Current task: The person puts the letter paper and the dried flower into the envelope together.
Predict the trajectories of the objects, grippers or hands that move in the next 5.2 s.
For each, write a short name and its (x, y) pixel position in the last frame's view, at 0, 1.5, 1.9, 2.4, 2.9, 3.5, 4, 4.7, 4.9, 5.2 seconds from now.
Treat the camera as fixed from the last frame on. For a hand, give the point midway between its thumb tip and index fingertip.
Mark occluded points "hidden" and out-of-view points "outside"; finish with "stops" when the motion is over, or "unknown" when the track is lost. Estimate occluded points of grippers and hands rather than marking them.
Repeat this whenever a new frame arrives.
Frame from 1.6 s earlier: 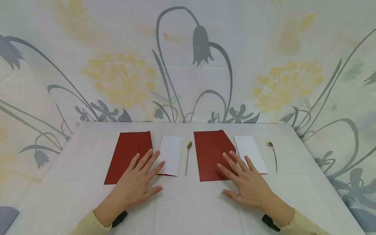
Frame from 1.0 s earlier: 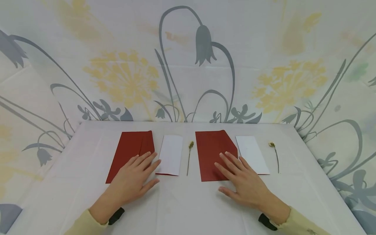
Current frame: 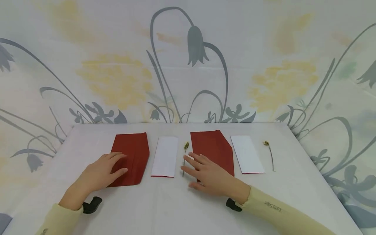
left hand: (128, 163) (133, 165) (135, 163) (135, 160) (136, 162) (136, 162) (137, 166) stops
right hand: (187, 176) (142, 178) (142, 178) unknown

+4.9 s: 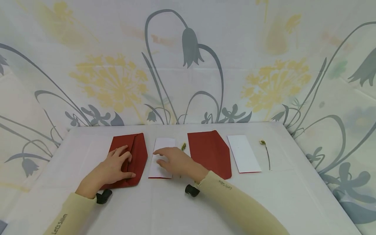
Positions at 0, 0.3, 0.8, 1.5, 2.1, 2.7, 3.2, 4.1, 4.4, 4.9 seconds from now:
folded white letter paper: (161, 158) (161, 158) (161, 158) (164, 158) (164, 157) (165, 157) (167, 159) (169, 164) (170, 159) (162, 153)
right hand: (158, 157) (170, 149) (171, 151) (167, 149) (167, 148) (170, 145) (171, 148) (176, 156) (178, 152) (172, 149)

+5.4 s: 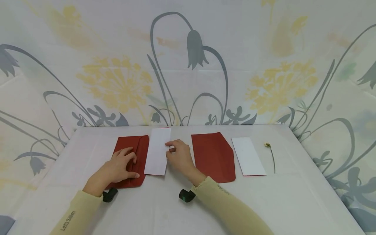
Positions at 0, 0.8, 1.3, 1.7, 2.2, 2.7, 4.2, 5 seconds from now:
folded white letter paper: (157, 152) (150, 153) (148, 154) (147, 156) (144, 159) (141, 161) (138, 161) (137, 160)
right hand: (169, 148) (157, 151) (153, 152) (155, 153) (154, 157) (150, 159) (141, 158) (141, 156)

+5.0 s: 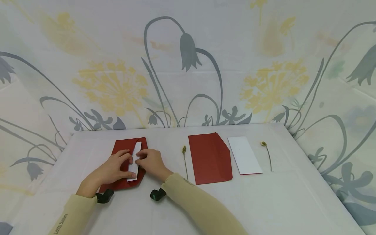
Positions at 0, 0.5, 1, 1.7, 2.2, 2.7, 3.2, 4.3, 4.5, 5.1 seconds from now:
right hand: (139, 158) (141, 154) (137, 155) (135, 154) (136, 154) (139, 155) (146, 153) (188, 156) (186, 159) (184, 160)

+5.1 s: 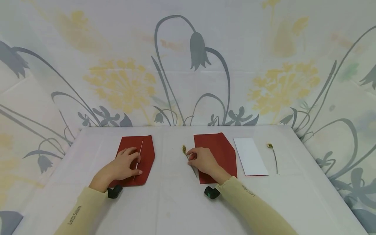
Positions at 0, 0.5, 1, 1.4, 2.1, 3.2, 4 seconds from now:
dried flower: (189, 160) (186, 160) (185, 156) (184, 153) (176, 157) (153, 151) (144, 150)
right hand: (189, 159) (190, 159) (188, 154) (186, 153) (178, 159) (153, 153) (145, 152)

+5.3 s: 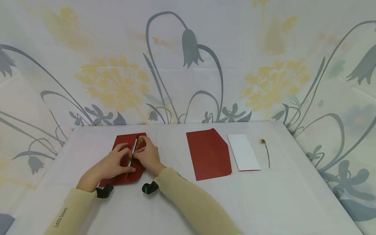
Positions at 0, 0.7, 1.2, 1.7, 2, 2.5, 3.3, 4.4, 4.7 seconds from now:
right hand: (139, 145) (138, 148) (137, 150) (135, 150) (136, 148) (135, 150) (143, 148) (191, 148) (211, 151)

